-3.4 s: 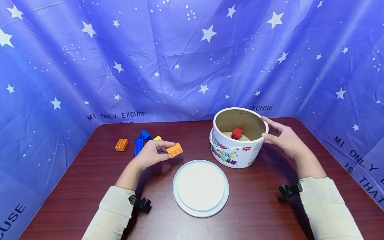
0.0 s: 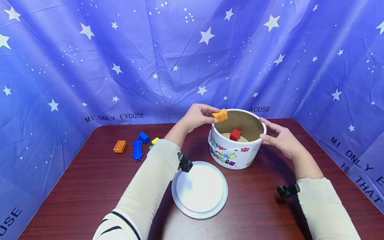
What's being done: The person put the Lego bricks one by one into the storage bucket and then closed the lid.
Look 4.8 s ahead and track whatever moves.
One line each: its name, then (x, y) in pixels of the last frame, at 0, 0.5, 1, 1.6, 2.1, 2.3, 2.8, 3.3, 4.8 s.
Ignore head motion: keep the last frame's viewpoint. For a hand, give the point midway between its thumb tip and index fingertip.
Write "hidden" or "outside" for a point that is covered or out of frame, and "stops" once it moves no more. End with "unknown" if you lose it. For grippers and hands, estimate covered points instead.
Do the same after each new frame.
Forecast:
left hand: (221, 116) (222, 117) (217, 116) (205, 125) (196, 130) (192, 131) (179, 133) (166, 138) (159, 151)

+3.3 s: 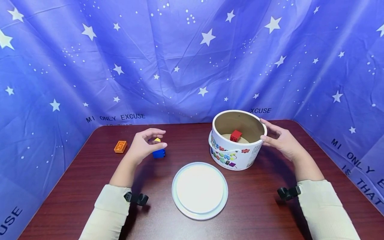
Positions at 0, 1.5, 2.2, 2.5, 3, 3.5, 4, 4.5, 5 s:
blue Lego brick: (159, 153) (159, 151) (161, 152) (162, 150) (165, 148) (168, 146) (172, 143) (180, 137) (191, 130)
left hand: (167, 138) (159, 151) (161, 151) (163, 150) (165, 148) (168, 146) (172, 143) (181, 136) (192, 129)

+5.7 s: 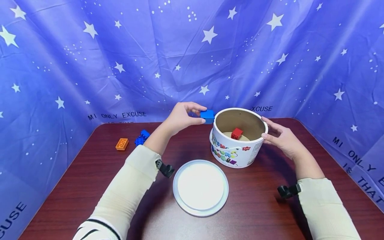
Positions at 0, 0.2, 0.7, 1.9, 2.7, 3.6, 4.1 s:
blue Lego brick: (207, 117) (214, 115) (224, 115) (226, 135) stops
left hand: (209, 115) (215, 113) (226, 113) (218, 117) (203, 125) (182, 131) (167, 135)

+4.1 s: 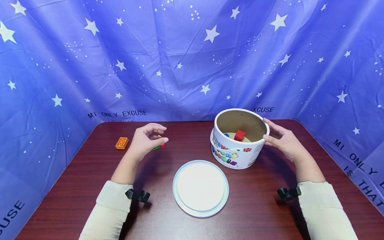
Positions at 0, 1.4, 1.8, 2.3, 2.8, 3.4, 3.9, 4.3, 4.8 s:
orange Lego brick: (122, 143) (122, 143) (122, 143) (122, 143) (122, 142) (123, 142) (125, 143) (128, 142) (131, 140)
left hand: (168, 134) (133, 137) (125, 139) (123, 142) (123, 142) (124, 142) (127, 143) (128, 142) (132, 141)

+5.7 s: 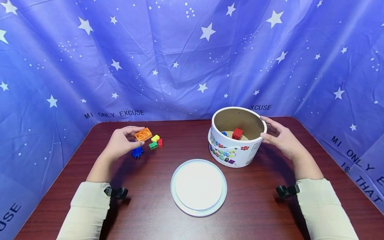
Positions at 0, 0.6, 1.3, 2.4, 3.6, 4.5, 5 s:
orange Lego brick: (143, 135) (159, 131) (180, 126) (206, 118) hidden hidden hidden
left hand: (146, 136) (162, 133) (183, 128) (210, 120) (224, 114) (207, 121) (198, 127)

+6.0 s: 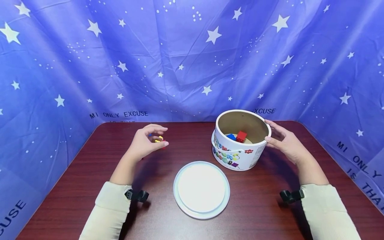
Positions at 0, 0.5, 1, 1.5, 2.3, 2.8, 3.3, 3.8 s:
long blue Lego base piece: (143, 148) (143, 148) (143, 148) (141, 148) (139, 148) (142, 144) (148, 141) (158, 138)
left hand: (169, 137) (151, 140) (143, 144) (143, 149) (139, 152) (140, 148) (146, 145) (155, 144)

